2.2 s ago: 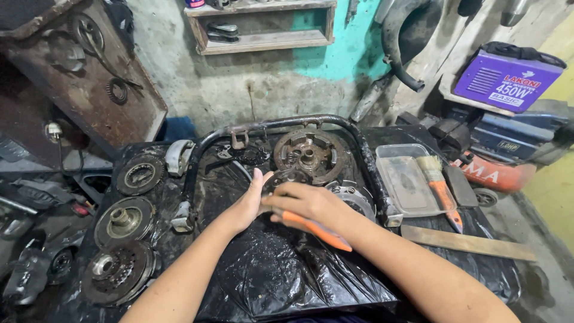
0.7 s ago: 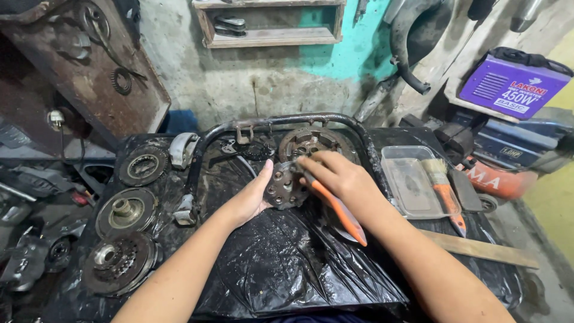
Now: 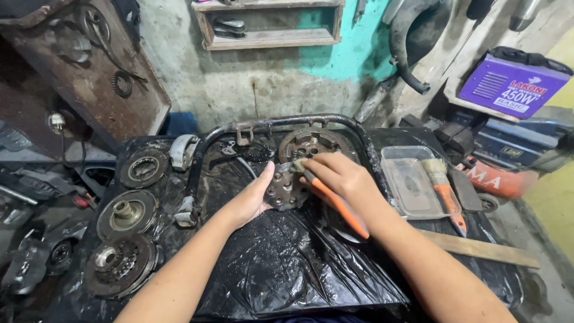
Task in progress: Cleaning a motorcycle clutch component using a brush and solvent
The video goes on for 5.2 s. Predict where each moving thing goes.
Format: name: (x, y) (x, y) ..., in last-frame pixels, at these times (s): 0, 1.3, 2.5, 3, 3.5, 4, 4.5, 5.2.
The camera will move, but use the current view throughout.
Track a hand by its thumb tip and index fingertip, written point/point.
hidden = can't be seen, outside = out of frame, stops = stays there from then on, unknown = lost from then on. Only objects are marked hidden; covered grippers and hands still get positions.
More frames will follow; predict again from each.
orange-handled paintbrush: (328, 196) (310, 221) (325, 185) (312, 214) (350, 180) (316, 215) (309, 225) (316, 223)
perforated metal clutch plate with hub: (285, 187) (282, 189) (280, 201) (280, 194) stops
left hand: (277, 163)/(298, 170) (272, 171)/(279, 179) (290, 174)/(286, 188) (281, 170)/(278, 185) (282, 170)/(279, 186) (285, 187)/(275, 189) (296, 190)/(281, 192) (291, 185)/(281, 189)
right hand: (310, 181)/(304, 164) (287, 218)/(284, 207) (293, 193)/(306, 198) (293, 197)/(298, 197) (310, 169)/(308, 164) (284, 228)/(284, 221) (286, 212)/(275, 202) (296, 228)/(286, 220)

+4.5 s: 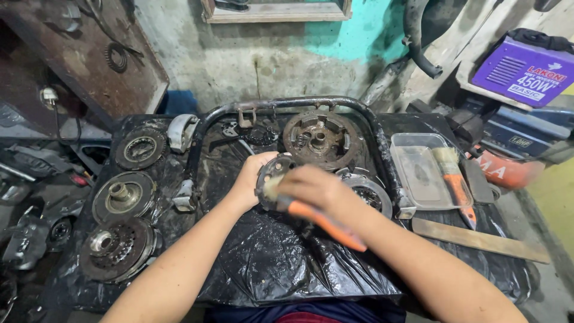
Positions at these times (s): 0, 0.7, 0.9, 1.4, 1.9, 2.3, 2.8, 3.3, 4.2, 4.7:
orange-handled paintbrush: (312, 215) (319, 213) (324, 197) (313, 232) (319, 221) (337, 189) (323, 203) (325, 194) (324, 194) (325, 177)
left hand: (299, 177)/(283, 178) (294, 172)/(283, 176) (292, 172)/(283, 177) (294, 173)/(283, 177) (294, 180)/(283, 179) (296, 180)/(286, 180) (297, 179)/(288, 180) (297, 177)/(286, 186) (301, 180)/(288, 180) (310, 188)/(296, 178)
right hand: (288, 201)/(277, 190) (298, 218)/(288, 209) (298, 194)/(290, 183) (283, 229)/(279, 221) (292, 211)/(282, 196) (309, 178)/(302, 159) (298, 197)/(294, 185) (302, 188)/(322, 196) (296, 188)/(319, 190) (291, 192)/(307, 199)

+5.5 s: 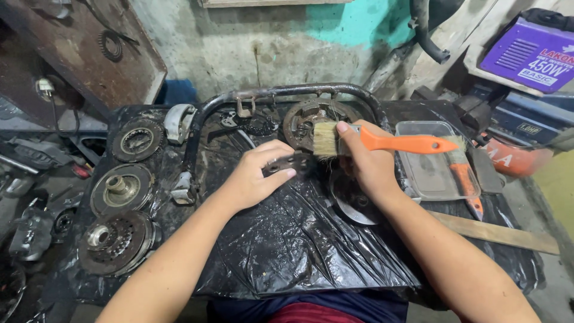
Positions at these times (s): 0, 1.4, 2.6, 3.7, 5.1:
orange-handled paintbrush: (384, 142) (334, 166) (300, 197) (301, 203) (255, 158)
perforated metal clutch plate with hub: (287, 164) (273, 201) stops
left hand: (296, 171)/(296, 162) (274, 153)/(289, 137) (278, 153)/(294, 145) (281, 155)/(298, 148) (256, 119)/(254, 106)
right hand: (340, 124)/(342, 143) (300, 167)/(310, 160) (295, 208)/(291, 201) (291, 225)/(286, 213) (254, 177)/(261, 173)

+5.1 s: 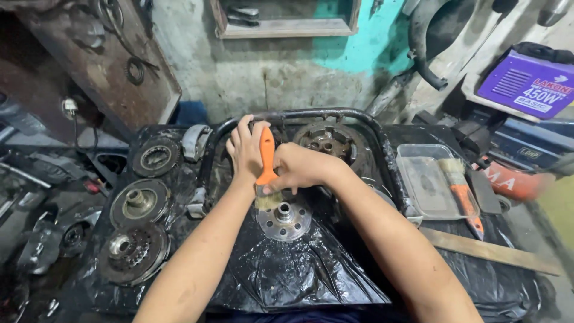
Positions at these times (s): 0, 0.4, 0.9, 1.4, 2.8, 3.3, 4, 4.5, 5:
orange-handled paintbrush: (267, 173) (270, 173) (268, 170) (268, 174) (274, 175) (293, 185) (293, 193) (298, 166) (291, 187)
right hand: (266, 191)/(272, 188) (272, 188)/(274, 185) (270, 184)/(278, 179) (271, 182)/(277, 178) (282, 186)/(290, 182) (291, 199)/(292, 195) (300, 202)/(295, 197) (293, 182)/(303, 167) (296, 198)/(293, 188)

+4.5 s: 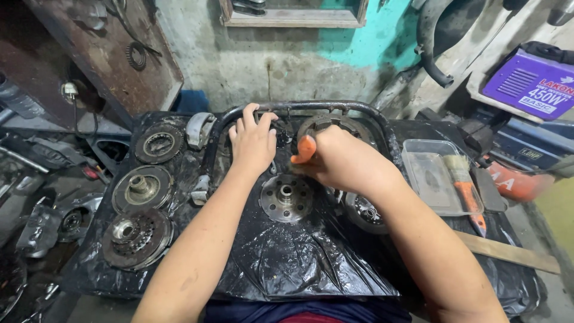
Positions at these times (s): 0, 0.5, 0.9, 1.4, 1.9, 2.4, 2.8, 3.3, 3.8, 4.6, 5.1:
orange-handled paintbrush: (303, 157) (295, 178) (291, 184) (283, 193) (283, 195) (293, 188) (276, 186) (267, 199) (292, 156) (293, 157) (285, 143)
left hand: (273, 133)/(273, 121) (273, 133)/(273, 122) (273, 134)/(273, 121) (273, 133)/(273, 122) (274, 134)/(273, 121) (273, 134)/(274, 121) (273, 134)/(274, 122) (273, 134)/(274, 122) (273, 134)/(273, 121) (273, 134)/(274, 121) (296, 142)/(305, 123)
right hand: (298, 173)/(308, 158) (301, 189)/(297, 179) (293, 195)/(293, 185) (288, 202)/(294, 193) (288, 203)/(296, 193) (291, 201)/(288, 194) (268, 205)/(272, 195) (260, 208)/(255, 200) (284, 171)/(278, 156) (286, 170)/(281, 156) (286, 162)/(295, 154)

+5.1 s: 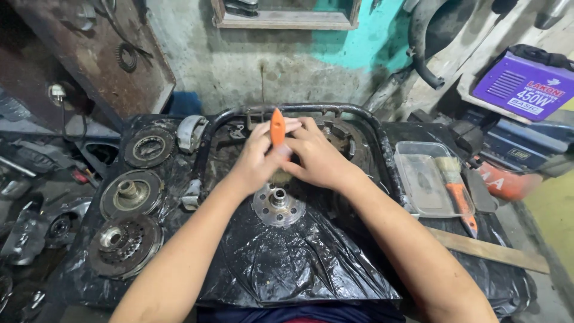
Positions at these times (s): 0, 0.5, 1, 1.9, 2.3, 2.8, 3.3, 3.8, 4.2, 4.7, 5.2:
orange-handled paintbrush: (278, 146) (257, 155) (268, 156) (271, 162) (268, 158) (272, 161) (267, 160) stops
left hand: (289, 145)/(298, 126) (272, 156)/(278, 154) (283, 161)/(285, 159) (284, 171)/(281, 163) (280, 162)/(282, 157) (285, 168)/(287, 163) (282, 166)/(286, 163) (282, 170)/(284, 171) (278, 166)/(281, 160) (280, 169)/(283, 165) (283, 170)/(287, 168)
right hand: (279, 165)/(288, 158) (251, 243)/(276, 230) (265, 272)/(270, 265) (265, 265)/(266, 262) stops

